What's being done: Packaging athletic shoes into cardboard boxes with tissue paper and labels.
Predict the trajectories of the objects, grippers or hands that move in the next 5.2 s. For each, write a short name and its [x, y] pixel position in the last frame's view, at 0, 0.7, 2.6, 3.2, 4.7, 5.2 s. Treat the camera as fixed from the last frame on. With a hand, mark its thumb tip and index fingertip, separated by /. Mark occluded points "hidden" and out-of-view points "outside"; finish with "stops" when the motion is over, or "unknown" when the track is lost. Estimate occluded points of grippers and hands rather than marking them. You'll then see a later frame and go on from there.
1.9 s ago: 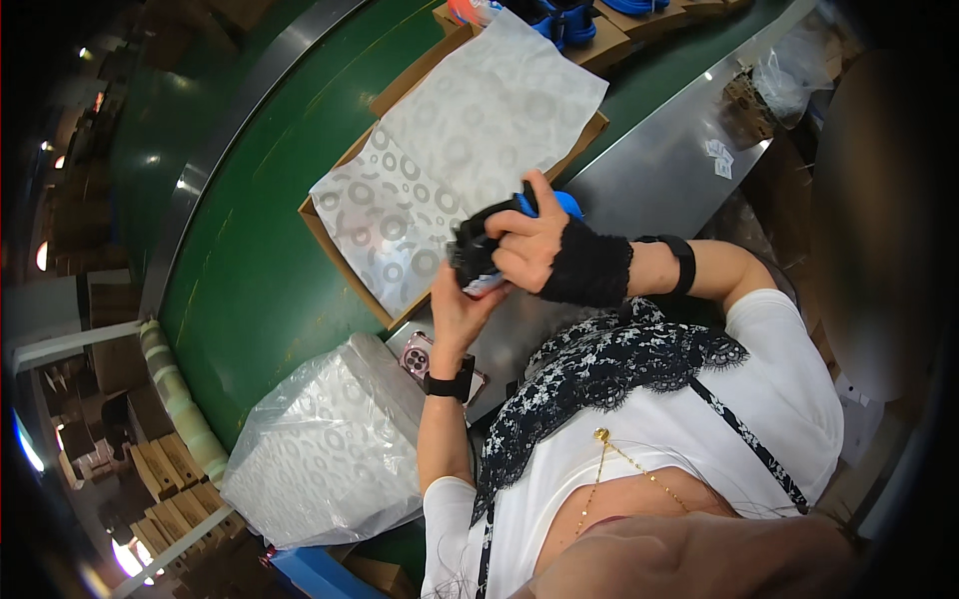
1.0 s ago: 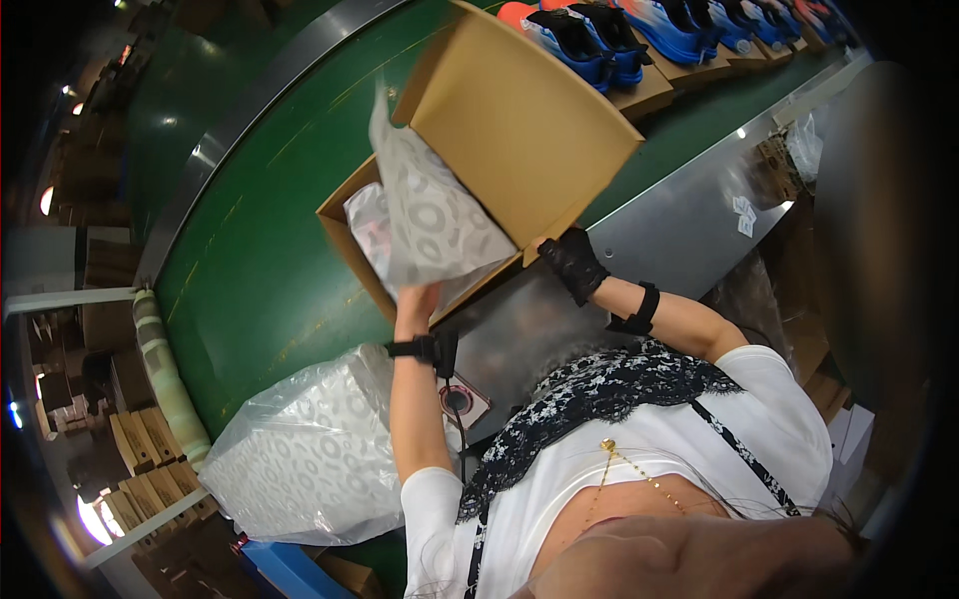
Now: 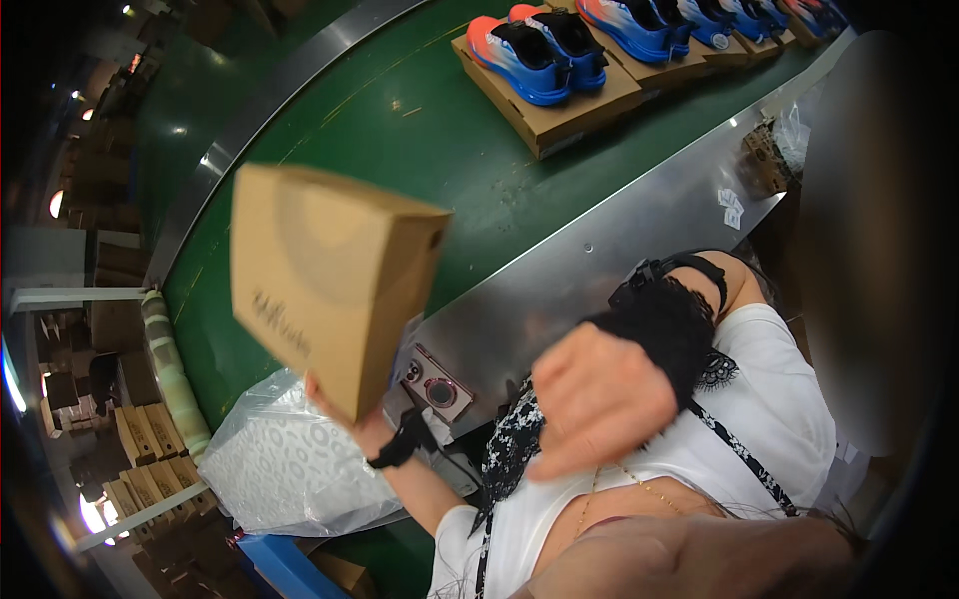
brown cardboard shoebox: [333, 277] [398, 598] stops
white napkin: [443, 415] [443, 415] [794, 425] [551, 394] [436, 423] [438, 438]
plastic-wrapped tissue paper stack: [292, 461] [292, 461] [292, 461] [292, 461] [310, 448] [320, 443]
left hand: [304, 377]/[317, 342] [402, 525]/[407, 516] [746, 531]/[754, 501] [495, 416]/[475, 414] [391, 470]/[397, 454] [394, 476]/[398, 460]
right hand: [581, 459]/[543, 462] [593, 407]/[587, 398] [822, 387]/[788, 388] [531, 337]/[492, 326] [462, 431]/[457, 422] [468, 433]/[449, 431]

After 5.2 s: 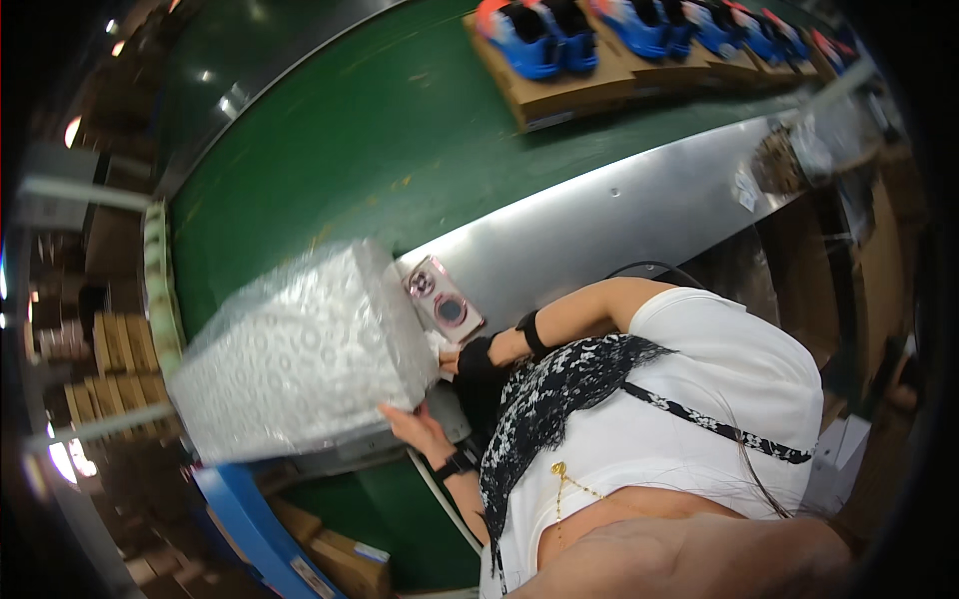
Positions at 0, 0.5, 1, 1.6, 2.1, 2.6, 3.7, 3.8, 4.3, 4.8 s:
white napkin: [441, 352] [467, 349] stops
plastic-wrapped tissue paper stack: [307, 356] [310, 340] [262, 293] stops
brown cardboard shoebox: [551, 82] [551, 82] [551, 82] [573, 67] [589, 53] [538, 93] [572, 84] stops
blue and orange sneaker: [517, 37] [512, 25] [548, 119] [670, 230] stops
blue and orange sneaker: [566, 30] [572, 19] [551, 67] [660, 180] stops
small white packet: hidden hidden hidden hidden hidden hidden hidden [750, 179] [531, 134] hidden
patterned tissue paper sheet: hidden hidden hidden hidden hidden hidden [278, 372] [278, 377] [280, 379] outside
left hand: [379, 404]/[385, 393] [369, 415]/[384, 409] [415, 165]/[401, 172] [565, 90]/[539, 75] [573, 98]/[556, 97] [470, 192]/[469, 186] [313, 382]/[313, 397] [313, 385]/[313, 398] [299, 389]/[299, 403] [409, 12]/[427, 35]
right hand: [466, 371]/[446, 366] [527, 47]/[531, 21] [617, 149]/[611, 126] [668, 124]/[657, 91] [696, 50]/[697, 24] [724, 188]/[728, 184] [755, 186]/[754, 187] [756, 175]/[757, 175] [594, 156]/[561, 132] [622, 151]/[522, 86]

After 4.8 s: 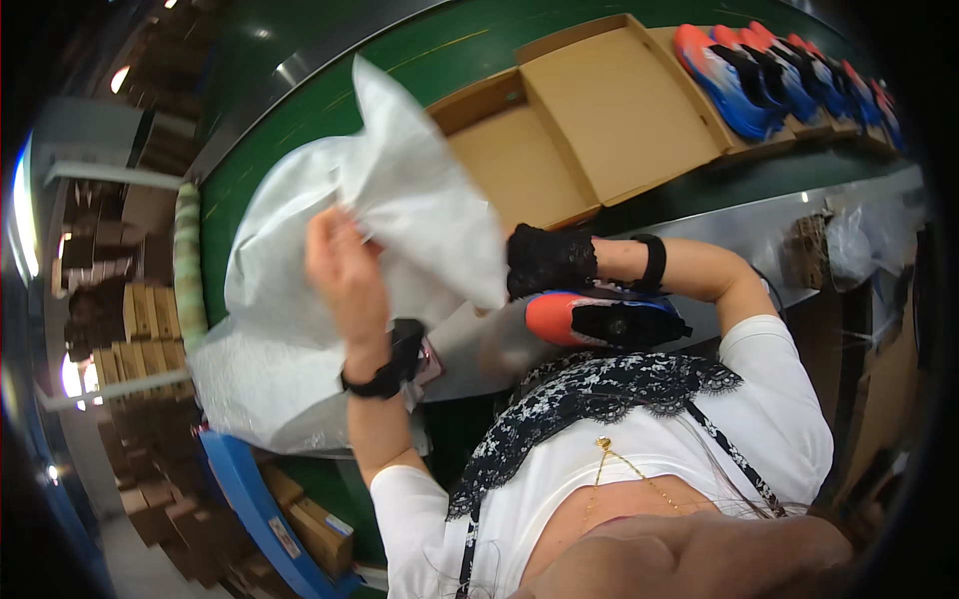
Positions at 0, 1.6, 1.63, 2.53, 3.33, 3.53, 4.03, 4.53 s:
brown cardboard shoebox: [569, 135] [569, 135] [569, 135] [569, 135] [569, 135] [569, 135] [513, 143] [465, 173]
blue and orange sneaker: [602, 320] [591, 327] [591, 328] [494, 243] hidden hidden hidden hidden
blue and orange sneaker: [607, 269] [607, 269] [607, 269] [607, 269] [557, 271] [482, 184] [475, 160] hidden
patterned tissue paper sheet: [360, 217] [551, 125] [552, 125] [507, 132] [546, 85] [546, 85] [546, 85] hidden
left hand: [339, 215]/[359, 218] [346, 234]/[340, 227] [345, 233]/[339, 227] [456, 163]/[460, 150] [572, 297]/[562, 239] [486, 219]/[452, 202] [473, 175]/[489, 190] [425, 220]/[439, 224]
right hand: [492, 312]/[440, 239] [645, 369]/[659, 349] [644, 364]/[656, 348] [507, 195]/[502, 172] [615, 279]/[577, 243] [578, 218]/[561, 197] [565, 199]/[568, 187] [562, 206]/[532, 187]

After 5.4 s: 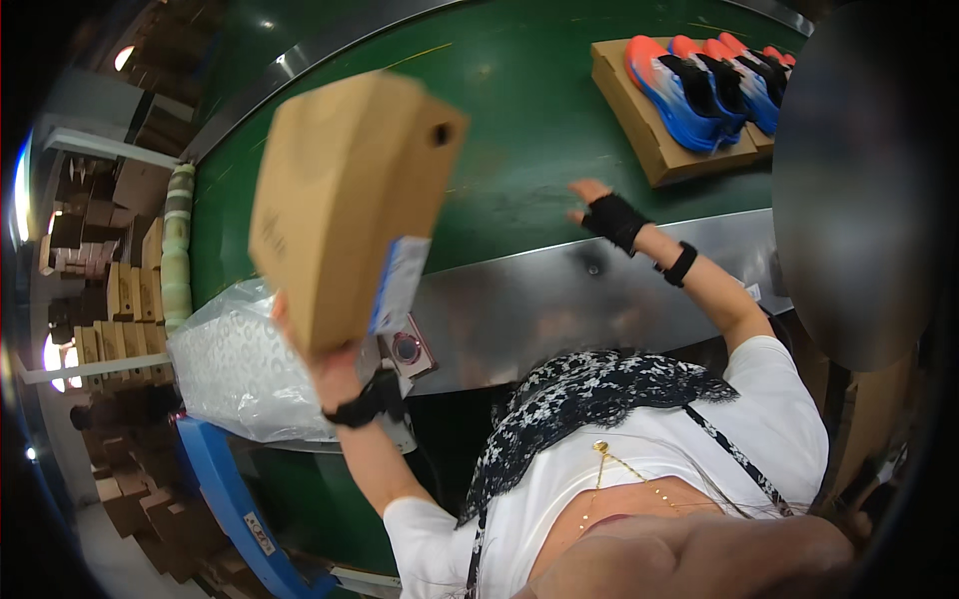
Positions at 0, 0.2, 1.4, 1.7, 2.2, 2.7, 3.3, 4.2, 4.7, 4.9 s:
brown cardboard shoebox: [352, 210] [258, 371] hidden hidden hidden hidden hidden hidden hidden hidden
brown cardboard shoebox: [671, 135] [671, 135] [671, 135] [671, 135] [634, 107] [563, 139] [560, 127] [566, 146] [581, 113] [581, 113]
blue and orange sneaker: [674, 94] [674, 94] [568, 261] [571, 315] stops
blue and orange sneaker: [710, 84] [710, 84] [567, 195] [573, 260] [558, 266] stops
small white packet: hidden hidden hidden hidden hidden hidden [722, 277] [529, 188] stops
patterned tissue paper sheet: hidden hidden hidden hidden hidden hidden hidden [282, 347] [276, 354] [262, 343]
left hand: [283, 299]/[306, 274] [289, 411]/[296, 384] [506, 198]/[492, 176] [541, 239]/[534, 234] [558, 207]/[544, 176] [432, 223]/[425, 214] [448, 231]/[440, 221] [298, 350]/[290, 361] [280, 355]/[278, 364] [213, 335]/[218, 342]
right hand: [572, 215]/[571, 187] [578, 260]/[571, 228] [595, 250]/[598, 235] [571, 250]/[571, 242] [571, 165]/[571, 154] [708, 155]/[708, 143] [700, 270]/[700, 267] [551, 215]/[547, 215] [549, 202]/[539, 198] [553, 202]/[540, 200]

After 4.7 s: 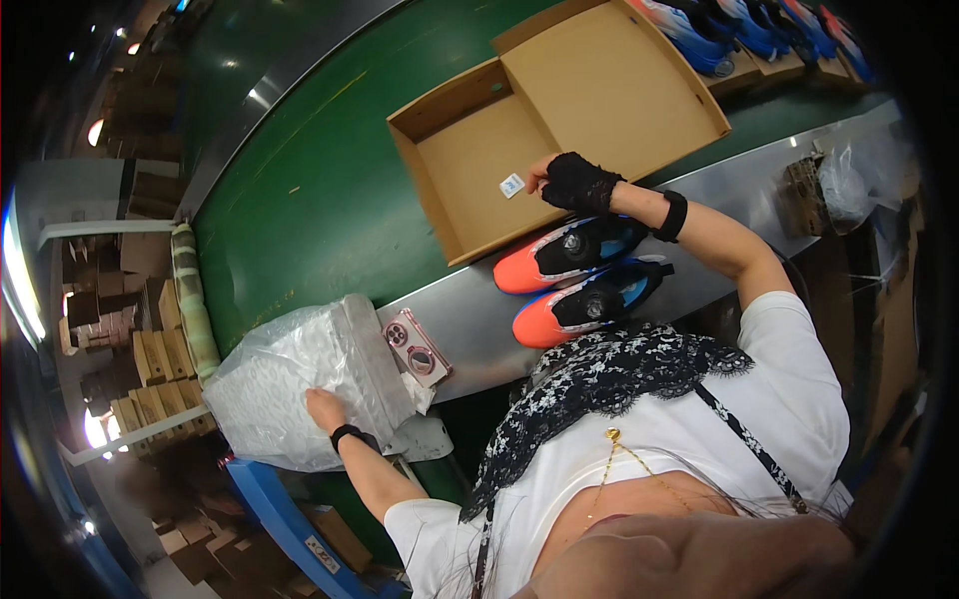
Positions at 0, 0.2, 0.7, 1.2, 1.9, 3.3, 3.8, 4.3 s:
brown cardboard shoebox: [539, 132] [539, 132] [539, 132] [539, 132] [539, 132] [539, 132] [539, 132] [500, 124]
blue and orange sneaker: [589, 302] [589, 302] [589, 302] [589, 302] [568, 300] [460, 240] hidden hidden
blue and orange sneaker: [566, 255] [566, 255] [566, 255] [566, 255] [566, 255] [578, 246] [447, 163] [484, 153]
patterned tissue paper sheet: [304, 385] [285, 379] [393, 154] [537, 115] [554, 111] [544, 78] stops
left hand: [310, 385]/[310, 394] [239, 377]/[246, 382] [484, 132]/[445, 104] [414, 233]/[365, 219] [431, 212]/[443, 220] [570, 284]/[553, 237] [449, 196]/[442, 194] [452, 186]/[466, 189]
right hand: [547, 188]/[536, 186] [549, 188]/[535, 188] [553, 116]/[553, 123] [762, 85]/[763, 84] [619, 299]/[626, 298] [636, 221]/[636, 240] [579, 197]/[578, 202] [554, 183]/[569, 155]

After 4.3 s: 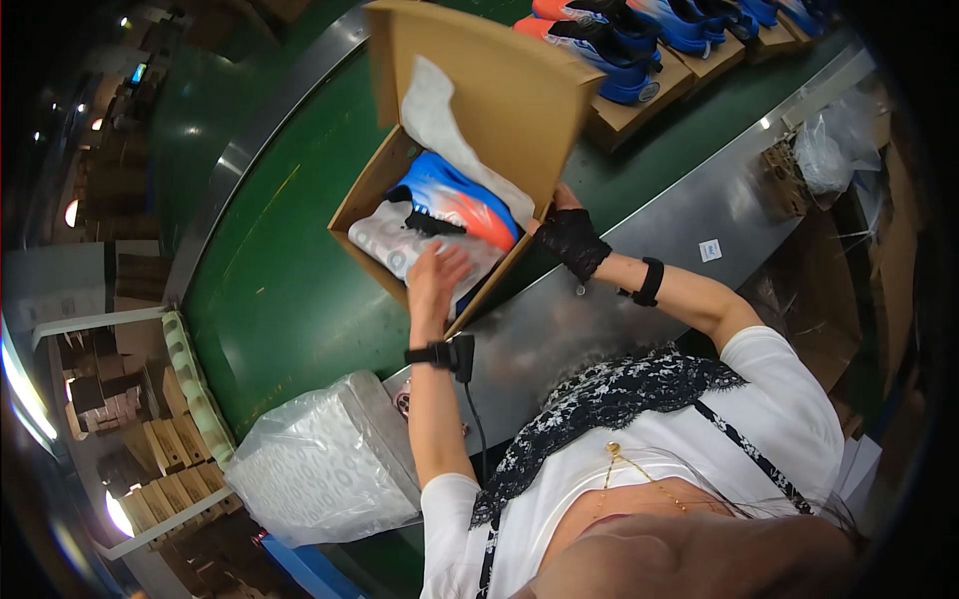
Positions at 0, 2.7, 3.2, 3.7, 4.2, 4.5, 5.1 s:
brown cardboard shoebox: [637, 102] [637, 102] [571, 112] [532, 169] [530, 165] [495, 164] [488, 170]
blue and orange sneaker: [614, 27] [566, 297] stops
small white packet: hidden hidden hidden hidden [500, 208] [454, 155] [454, 155]
left hand: [429, 246]/[443, 242] [568, 281]/[550, 276] [536, 238]/[502, 211] [466, 282]/[461, 300] [351, 371]/[342, 362] [355, 447]/[337, 450] [352, 449]/[348, 453]
right hand: [531, 219]/[541, 186] [530, 184]/[522, 169] [522, 180]/[518, 163] [713, 130]/[713, 129] [534, 234]/[514, 214] [511, 213]/[490, 207] [511, 225]/[491, 219]

